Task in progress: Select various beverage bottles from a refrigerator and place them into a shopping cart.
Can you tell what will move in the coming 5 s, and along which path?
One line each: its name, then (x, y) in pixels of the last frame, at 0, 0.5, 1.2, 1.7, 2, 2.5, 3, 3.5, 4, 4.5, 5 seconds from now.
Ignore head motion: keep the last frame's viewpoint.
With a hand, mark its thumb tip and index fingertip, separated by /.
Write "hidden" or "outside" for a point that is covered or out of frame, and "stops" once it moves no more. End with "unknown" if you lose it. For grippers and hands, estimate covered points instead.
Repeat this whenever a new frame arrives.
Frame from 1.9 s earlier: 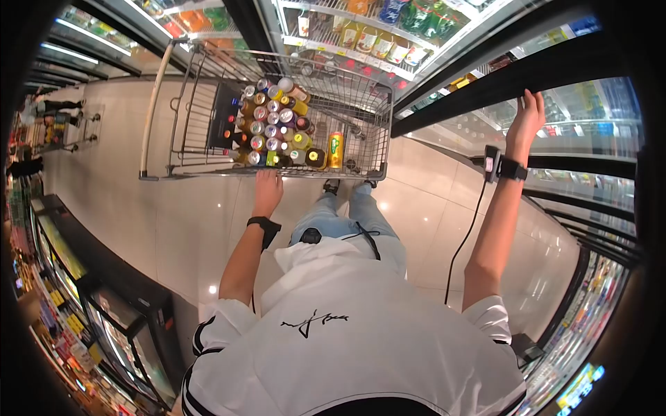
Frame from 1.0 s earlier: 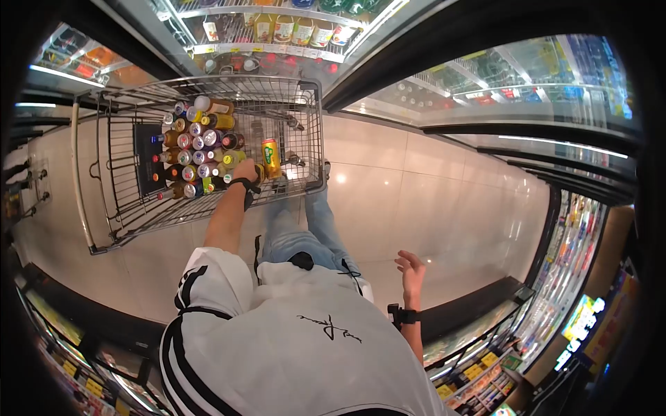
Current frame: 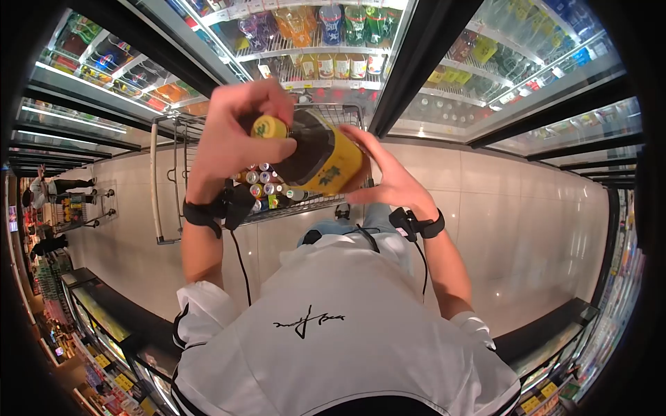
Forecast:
large yellow-label lemon tea bottle: (321, 156) (343, 165) (341, 164) (323, 171) (307, 154) (324, 158) (326, 158) (323, 157) (312, 164) (335, 171) (369, 162)
left hand: (291, 138)/(284, 120) (310, 120)/(341, 120) (298, 131)/(343, 129) (294, 129)/(341, 129) (312, 121)/(295, 98) (305, 124)/(304, 103) (301, 126)/(304, 100) (297, 128)/(306, 107) (303, 142)/(310, 117) (292, 125)/(317, 93) (356, 115)/(340, 113)
right hand: (351, 184)/(352, 121) (340, 204)/(346, 147) (338, 203)/(348, 147) (333, 205)/(319, 159) (326, 207)/(323, 156) (336, 203)/(331, 161) (334, 205)/(335, 158) (331, 205)/(333, 158) (321, 217)/(339, 156) (339, 222)/(340, 160) (368, 209)/(381, 153)

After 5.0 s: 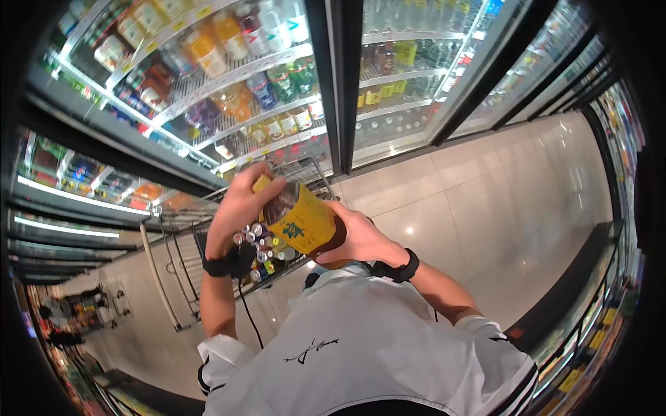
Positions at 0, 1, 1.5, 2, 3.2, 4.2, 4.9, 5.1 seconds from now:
metal shopping cart: (250, 239) (250, 239) (250, 239) (250, 239) (250, 239) (250, 239) (285, 220) (285, 217)
large yellow-label lemon tea bottle: (300, 218) (332, 196) (388, 161) (404, 105) (364, 95) (376, 83) hidden hidden
black-framed glass refrigerator door: (416, 68) (433, 76) (526, 159) (526, 176) (520, 159) (520, 149) (444, 71) (421, 69)
left hand: (282, 181)/(271, 184) (308, 181)/(291, 182) (374, 149)/(360, 141) (399, 110)/(392, 103) (359, 100)/(353, 92) (422, 162)/(421, 159) (285, 275)/(282, 281) (287, 274)/(282, 279)
right hand: (325, 253)/(320, 201) (368, 80)/(371, 72) (525, 205)/(521, 195) (546, 244)/(543, 248) (552, 208)/(550, 210) (544, 227)/(537, 227) (424, 76)/(412, 77) (406, 62)/(400, 63)

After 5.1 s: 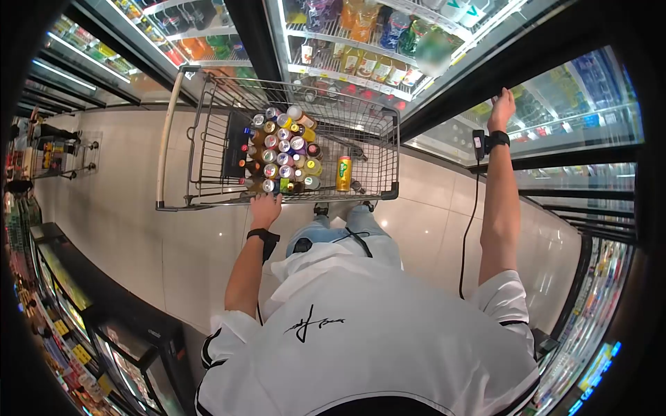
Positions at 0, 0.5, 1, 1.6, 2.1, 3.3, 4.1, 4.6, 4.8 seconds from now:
metal shopping cart: (291, 144) (293, 150) (285, 157) (288, 165) (286, 169) (324, 168) (340, 179) (362, 174) (366, 175)
black-framed glass refrigerator door: (510, 99) (490, 94) stops
left hand: (279, 195)/(269, 197) (279, 198)/(275, 197) (278, 199)/(274, 200) (298, 212)/(284, 211) (288, 218)/(270, 209) (324, 234)/(305, 234) (372, 228)/(357, 225) (383, 217)/(364, 211) (390, 226)/(374, 221)
right hand: (504, 85)/(498, 82) (372, 202)/(371, 186) (371, 217)/(368, 202) (385, 231)/(382, 215) (386, 238)/(387, 222) (431, 262)/(434, 242) unknown

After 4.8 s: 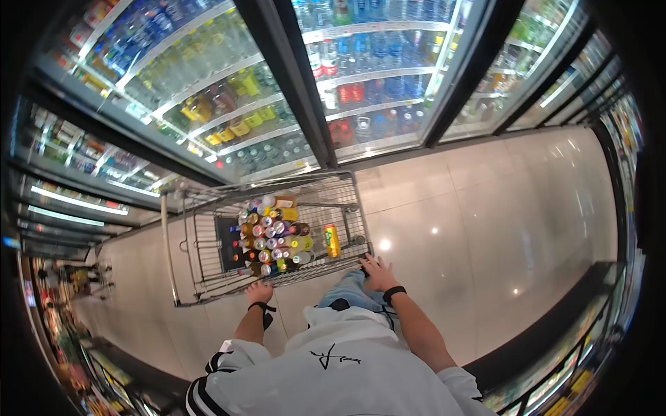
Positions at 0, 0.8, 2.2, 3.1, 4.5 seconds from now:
metal shopping cart: (276, 234) (324, 218) (317, 221) (288, 239) (221, 249)
left hand: (268, 284)/(258, 284) (312, 284)/(298, 284) (304, 295)/(298, 294) (272, 313)/(256, 305) (231, 293)/(226, 293)
right hand: (366, 279)/(356, 258) (421, 232)/(422, 211) (410, 220)/(416, 214) (380, 236)/(381, 234) (307, 243)/(309, 241)

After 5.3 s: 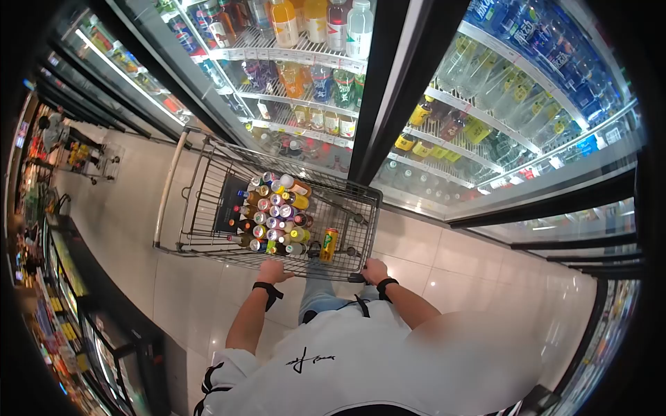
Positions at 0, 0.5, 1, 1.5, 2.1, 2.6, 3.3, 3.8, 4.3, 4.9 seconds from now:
metal shopping cart: (281, 211) (262, 203) (263, 209) (259, 210) (252, 202) (251, 209) stops
dark red plum drink bottle: (303, 220) (303, 220) (303, 220) (303, 220) (303, 220) (287, 213) (293, 201) (264, 159) (273, 191) (302, 211)
black-framed glass refrigerator door: (489, 120) (489, 120) (489, 120) (484, 149) (456, 210) (479, 276) (470, 280) (477, 249) (484, 235) (541, 230)
left hand: (294, 274)/(278, 268) (278, 263)/(265, 256) (272, 259)/(261, 260) (274, 260)/(262, 259) (274, 262)/(262, 259) (282, 208)/(277, 204) (291, 200)/(286, 192) (228, 112)/(237, 119) (243, 109)/(258, 128) (287, 127)/(302, 153)
right hand: (363, 269)/(367, 267) (346, 257)/(353, 258) (405, 170)/(417, 163) (415, 106)/(427, 106) (445, 198)/(452, 183) (498, 358)/(496, 342) (492, 356)/(493, 341) (481, 281)/(474, 266) (476, 260)/(464, 253) (481, 257)/(468, 239)

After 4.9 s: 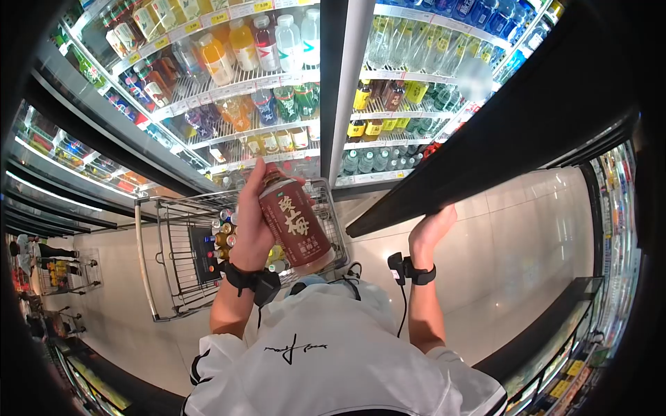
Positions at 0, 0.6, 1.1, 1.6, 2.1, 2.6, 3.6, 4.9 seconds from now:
dark red plum drink bottle: (295, 220) (285, 240) (278, 240) (275, 232) (275, 236) (275, 237) (275, 235) (273, 231)
black-framed glass refrigerator door: (489, 151) (423, 120) (414, 104) (403, 125) stops
left hand: (259, 157)/(281, 173) (238, 182)/(260, 195) (227, 184)/(248, 194) (222, 181)/(248, 187) (222, 207)/(251, 186) (242, 224)/(234, 190) (257, 232)/(247, 201) (245, 232)/(251, 189)
right hand: (451, 191)/(435, 183) (376, 128)/(379, 117) (358, 108)/(370, 88) (279, 253)/(275, 213) (281, 266)/(271, 224) (284, 269)/(270, 250) (287, 286)/(269, 259) (266, 285)/(279, 236)

